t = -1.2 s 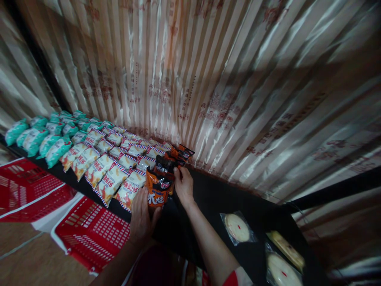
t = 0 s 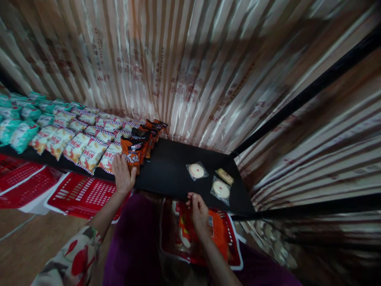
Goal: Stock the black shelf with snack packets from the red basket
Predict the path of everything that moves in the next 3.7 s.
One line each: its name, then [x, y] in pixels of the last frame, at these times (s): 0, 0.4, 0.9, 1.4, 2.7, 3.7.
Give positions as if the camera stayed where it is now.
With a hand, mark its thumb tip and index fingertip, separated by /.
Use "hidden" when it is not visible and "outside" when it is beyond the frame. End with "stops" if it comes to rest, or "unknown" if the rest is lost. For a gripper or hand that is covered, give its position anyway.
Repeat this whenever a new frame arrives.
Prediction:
flat orange snack packet: [199, 226] [200, 231] [201, 229] [199, 230] [201, 239] [214, 279]
left hand: [136, 168]/[124, 156] [178, 216]/[185, 209] [196, 245]/[196, 225] [190, 246]/[190, 231] [185, 232]/[188, 230] [189, 246]/[189, 246]
right hand: [195, 195]/[189, 196] [208, 218]/[205, 215] [202, 231]/[204, 217] [198, 249]/[200, 224] [200, 244]/[201, 222] [215, 262]/[205, 250]

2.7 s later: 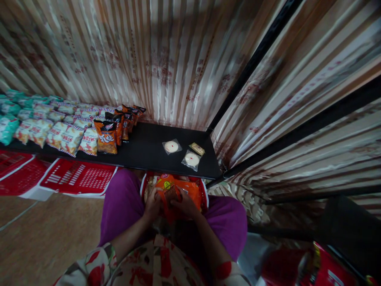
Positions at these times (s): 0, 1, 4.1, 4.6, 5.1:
flat orange snack packet: [171, 196] [172, 217] [155, 235] [152, 222] [153, 207]
left hand: [158, 193]/[162, 192] [157, 199]/[159, 200] [156, 201]/[156, 203] [152, 196]/[154, 196] [156, 189]/[157, 188]
right hand: [172, 201]/[177, 187] [175, 206]/[172, 202] [151, 225]/[147, 211] [153, 207]/[150, 202] [161, 192]/[156, 193]

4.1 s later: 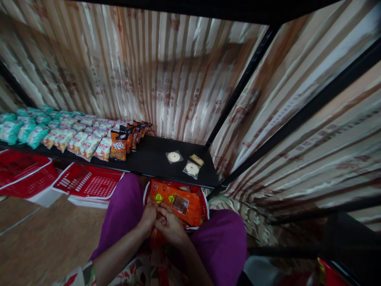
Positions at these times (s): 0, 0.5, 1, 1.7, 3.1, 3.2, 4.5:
flat orange snack packet: [158, 230] [156, 221] [157, 207] [158, 168] [155, 138] stops
left hand: [160, 202]/[160, 205] [156, 199]/[157, 199] [160, 191]/[161, 191] [158, 164]/[160, 164] [150, 142]/[150, 140] stops
right hand: [155, 223]/[151, 211] [157, 207]/[154, 204] [164, 195]/[160, 196] [165, 171]/[165, 175] [161, 142]/[161, 141] [161, 141]/[161, 141] [158, 140]/[162, 138]

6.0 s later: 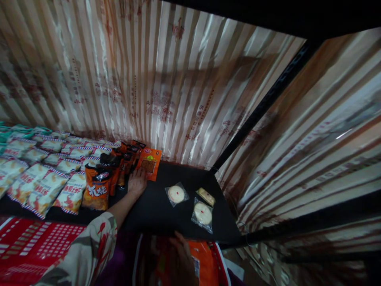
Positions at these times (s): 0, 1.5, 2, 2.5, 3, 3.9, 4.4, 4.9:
flat orange snack packet: [192, 264] [181, 266] [181, 267] [174, 280] outside outside outside [154, 276]
left hand: [146, 175]/[144, 170] [157, 279]/[159, 258] unknown
right hand: [175, 248]/[169, 241] [187, 279]/[191, 250] [183, 277]/[189, 258] outside/[186, 254] [175, 285]/[172, 277] [210, 285]/[212, 259] [192, 267]/[195, 254] unknown

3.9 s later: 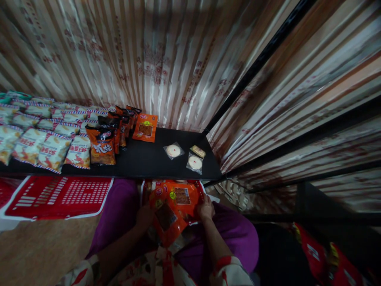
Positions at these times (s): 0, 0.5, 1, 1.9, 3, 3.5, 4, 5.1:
flat orange snack packet: [166, 216] [162, 216] [163, 198] [159, 179] [149, 160] [145, 149] [146, 149] [147, 147]
left hand: [158, 206]/[159, 205] [150, 205]/[154, 200] [153, 184]/[155, 184] [151, 168]/[148, 163] [145, 151]/[151, 156] [146, 154]/[146, 153] [146, 156]/[147, 155] [141, 143]/[141, 142]
right hand: [200, 205]/[202, 192] [188, 196]/[190, 190] unknown

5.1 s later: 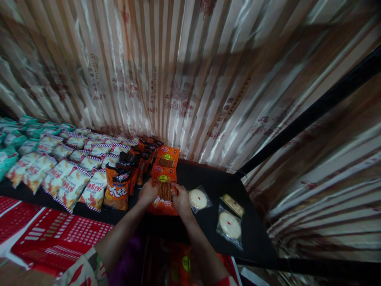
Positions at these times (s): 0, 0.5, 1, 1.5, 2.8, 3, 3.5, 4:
flat orange snack packet: [164, 190] [165, 181] [166, 175] [167, 170] stops
left hand: [157, 184]/[157, 181] [159, 178]/[157, 173] [162, 177]/[161, 172] [162, 177]/[162, 172] stops
right hand: [173, 191]/[171, 184] [173, 182]/[169, 177] [173, 176]/[170, 172] [173, 172]/[171, 168] stops

